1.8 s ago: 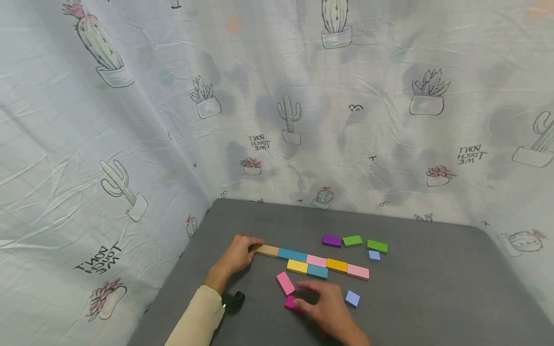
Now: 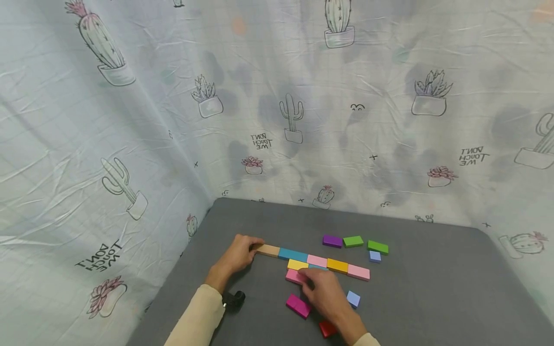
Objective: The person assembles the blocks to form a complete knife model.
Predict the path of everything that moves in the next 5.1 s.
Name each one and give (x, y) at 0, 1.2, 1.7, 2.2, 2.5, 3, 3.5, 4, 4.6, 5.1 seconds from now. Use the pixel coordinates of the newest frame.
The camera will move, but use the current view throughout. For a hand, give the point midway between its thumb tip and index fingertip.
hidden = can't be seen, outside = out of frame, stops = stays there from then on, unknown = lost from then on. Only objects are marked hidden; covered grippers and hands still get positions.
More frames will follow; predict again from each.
magenta rectangular block: (299, 306) (299, 306) (299, 306) (299, 306) (299, 306) (299, 306) (299, 306) (299, 306) (301, 300) (310, 297)
right hand: (297, 283) (295, 281) (295, 281) (296, 281) (296, 280) (301, 278) (316, 293) (308, 311) (300, 312) (311, 306)

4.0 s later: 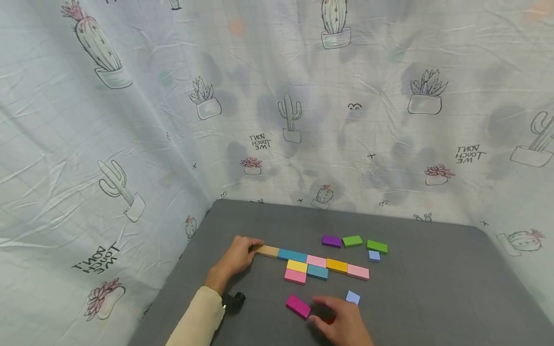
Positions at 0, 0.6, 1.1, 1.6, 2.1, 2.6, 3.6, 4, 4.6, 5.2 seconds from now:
magenta rectangular block: (299, 307) (298, 306) (307, 303) (327, 286) (320, 282) stops
right hand: (306, 314) (298, 316) (308, 309) (331, 293) (324, 288) (322, 288) (321, 291) (320, 291) (329, 297) (339, 328)

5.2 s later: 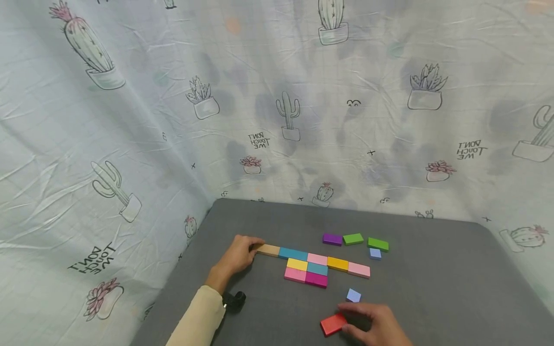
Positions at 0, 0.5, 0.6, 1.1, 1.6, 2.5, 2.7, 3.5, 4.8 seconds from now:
red rectangular block: (333, 324) (334, 325) (333, 325) (322, 304) (301, 287) (291, 285) stops
left hand: (258, 250) (257, 250) (257, 250) (257, 250) (257, 250) (256, 251) (256, 251) (257, 252) (289, 285)
right hand: (337, 324) (337, 326) (338, 327) (328, 311) (306, 291) (291, 290) (288, 289) (287, 290) (380, 240)

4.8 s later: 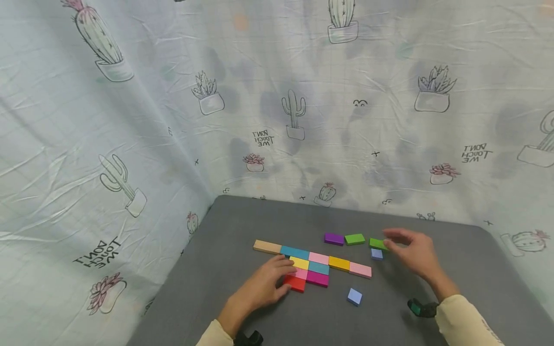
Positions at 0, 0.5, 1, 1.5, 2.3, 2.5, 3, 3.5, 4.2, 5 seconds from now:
longer green rectangular block: (378, 244) (378, 244) (379, 245) (387, 246) (353, 282) (337, 286) (317, 288) stops
left hand: (292, 283) (294, 285) (294, 287) (294, 287) (294, 287) (294, 287) (293, 285) (294, 285) (295, 284) (307, 285)
right hand: (384, 240) (391, 244) (385, 247) (396, 249) (360, 287) (344, 291) (322, 294) (320, 293) (319, 293) (370, 232)

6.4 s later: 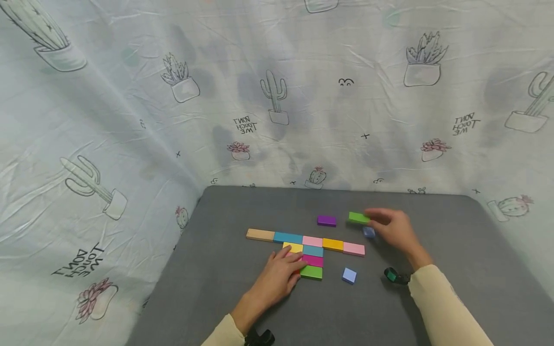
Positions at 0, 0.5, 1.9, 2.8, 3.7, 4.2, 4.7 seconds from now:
green rectangular block: (359, 219) (366, 246) (335, 254) stops
purple rectangular block: (327, 220) (327, 220) (327, 220) (327, 220) (327, 220) (333, 224) (341, 253)
right hand: (367, 221) (374, 250) (339, 259) (345, 233) (332, 222) (340, 225) (348, 255)

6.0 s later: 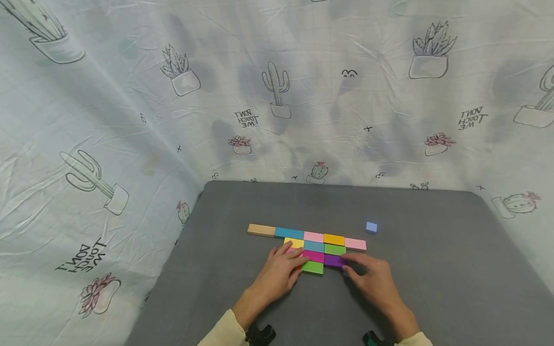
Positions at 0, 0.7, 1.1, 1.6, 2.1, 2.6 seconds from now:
purple rectangular block: (335, 261) (335, 263) (336, 266) (340, 273) (340, 266) (335, 260)
right hand: (341, 266) (340, 268) (341, 272) (347, 280) (346, 271) (340, 265)

